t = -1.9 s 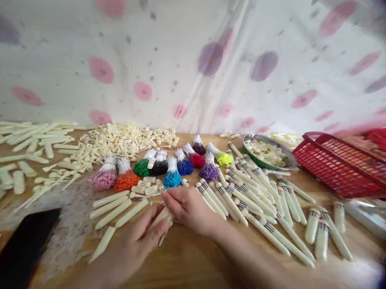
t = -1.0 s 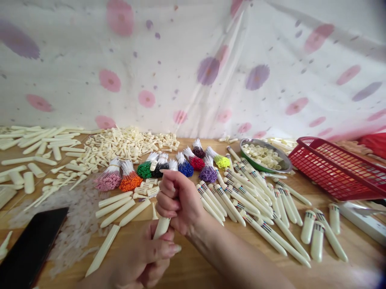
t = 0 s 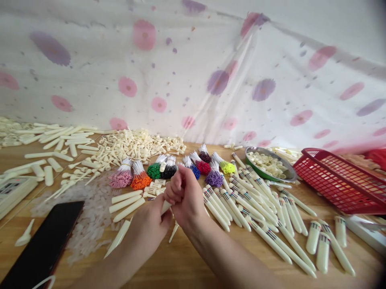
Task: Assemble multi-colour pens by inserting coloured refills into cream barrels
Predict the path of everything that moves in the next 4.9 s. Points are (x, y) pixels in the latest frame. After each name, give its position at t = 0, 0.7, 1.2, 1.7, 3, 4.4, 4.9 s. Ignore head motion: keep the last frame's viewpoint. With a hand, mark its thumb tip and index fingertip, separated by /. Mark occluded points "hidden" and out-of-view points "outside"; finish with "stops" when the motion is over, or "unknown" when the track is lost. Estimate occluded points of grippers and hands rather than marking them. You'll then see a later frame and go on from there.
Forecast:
cream slotted pen barrel: (166, 206) (168, 203) (168, 217) (177, 209) (176, 203) (173, 212) (167, 211)
left hand: (166, 212)/(171, 209) (183, 227)/(166, 222) (175, 242)/(166, 228) (177, 221)/(176, 215) (173, 207)/(172, 207) (178, 221)/(163, 229) (164, 215)/(159, 214)
right hand: (178, 168)/(182, 189) (180, 158)/(165, 161) (180, 212)/(172, 206) (184, 209)/(193, 209) (181, 207)/(187, 205) (177, 200)/(176, 200) unknown

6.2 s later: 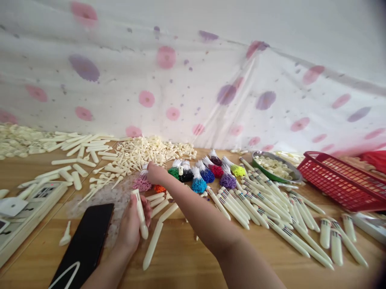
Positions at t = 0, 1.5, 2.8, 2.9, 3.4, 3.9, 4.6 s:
cream slotted pen barrel: (141, 214) (140, 206) (170, 214) (169, 214) (172, 216) (172, 218) (173, 222)
pink-tipped pen refill: hidden hidden (194, 187) (194, 189) (189, 197) (187, 197) (186, 199)
left hand: (136, 191)/(145, 201) (135, 188)/(144, 186) (174, 218)/(172, 208) (175, 219)/(173, 209) (177, 220)/(179, 208) (179, 220)/(179, 209) (185, 229)/(172, 226)

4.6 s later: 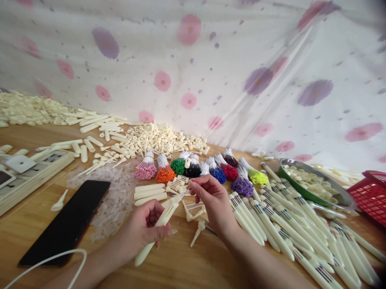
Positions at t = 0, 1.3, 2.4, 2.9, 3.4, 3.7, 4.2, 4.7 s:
cream slotted pen barrel: (165, 217) (166, 215) (162, 210) (166, 224) (169, 229) (169, 231) (171, 231) (174, 239)
teal metal tweezers: (210, 230) (210, 230) (210, 230) (208, 230) (205, 230) (203, 231) (202, 230) (200, 232)
left hand: (176, 228)/(163, 220) (176, 226)/(162, 220) (172, 213)/(162, 215) (174, 220)/(181, 217) (173, 230)/(181, 233) (170, 240)/(176, 225) (169, 235)/(180, 222) (174, 243)/(178, 259)
right hand: (191, 183)/(193, 185) (184, 190)/(187, 192) (208, 219)/(211, 217) (224, 211)/(222, 213) (215, 208)/(213, 209) (213, 228)/(214, 233) (218, 232)/(204, 228) (214, 235)/(203, 232)

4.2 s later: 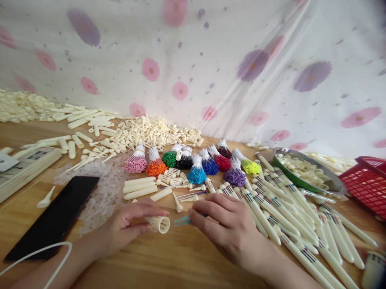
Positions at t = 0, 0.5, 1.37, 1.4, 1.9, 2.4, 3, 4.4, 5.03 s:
cream slotted pen barrel: (157, 223) (159, 231) (162, 228) (162, 228) (160, 223) (159, 228) (162, 235) (142, 207) (143, 209)
teal metal tweezers: (184, 221) (183, 223) (181, 224) (181, 224) (181, 221) (180, 225) (181, 235) (195, 219) (195, 219)
left hand: (155, 227)/(166, 214) (157, 234)/(163, 249) (160, 235)/(173, 217) (160, 235)/(173, 217) (160, 227)/(171, 212) (159, 234)/(170, 218) (160, 238)/(170, 225) (154, 200)/(147, 198) (155, 204)/(148, 203)
right hand: (199, 222)/(187, 219) (195, 226)/(187, 223) (192, 222)/(189, 230) (192, 222)/(189, 230) (189, 221)/(184, 224) (196, 229)/(187, 226) (196, 239)/(191, 242) (165, 179)/(169, 175) (156, 158)/(159, 159)

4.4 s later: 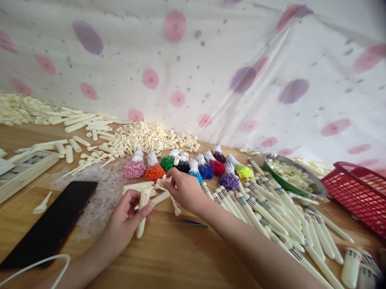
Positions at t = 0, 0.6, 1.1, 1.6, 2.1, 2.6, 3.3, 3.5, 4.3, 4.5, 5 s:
cream slotted pen barrel: (143, 211) (144, 213) (147, 209) (147, 195) (151, 199) (159, 210) (163, 216) (163, 218) stops
orange-tipped pen refill: hidden hidden hidden hidden (185, 189) (189, 198) (191, 204) (192, 206) (186, 214) (181, 215) hidden
left hand: (155, 204)/(147, 202) (155, 208)/(149, 207) (157, 209)/(151, 209) (156, 181)/(151, 183) (157, 200)/(156, 194) (161, 212)/(165, 204) (162, 220)/(169, 209) (162, 222)/(170, 211) (165, 223)/(171, 212) (165, 221)/(171, 211) (161, 222)/(165, 216)
right hand: (164, 184)/(167, 180) (155, 163)/(157, 164) (159, 163)/(159, 165) (157, 173)/(157, 172) (201, 182)/(204, 188) (205, 192)/(204, 199) (205, 198)/(200, 203) (207, 201)/(201, 206) (192, 213)/(190, 217) (180, 223)/(179, 218) (195, 222)/(192, 216)

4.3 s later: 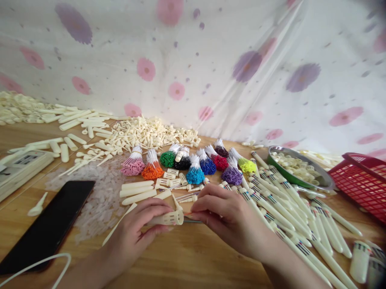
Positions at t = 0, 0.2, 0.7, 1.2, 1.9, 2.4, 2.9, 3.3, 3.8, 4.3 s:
cream slotted pen barrel: (164, 219) (163, 218) (162, 221) (159, 221) (159, 220) (161, 223) (161, 223) (162, 224) stops
teal metal tweezers: (193, 221) (193, 221) (193, 221) (190, 205) (192, 210) (184, 214) (184, 215) (184, 217) stops
left hand: (165, 223)/(171, 212) (165, 221)/(171, 210) (161, 222)/(165, 215) (159, 224)/(163, 216) (161, 226)/(166, 215) (160, 229)/(168, 217) (160, 228)/(168, 216) (160, 231)/(168, 219) (159, 233)/(171, 218) (160, 231)/(171, 217)
right hand: (193, 213)/(191, 217) (181, 224)/(179, 218) (197, 221)/(194, 214) (200, 204)/(199, 208) (204, 206)/(196, 204) (195, 214)/(191, 214) (196, 213)/(191, 219) (196, 214)/(193, 219) (198, 218)/(194, 218) (199, 216)/(195, 224)

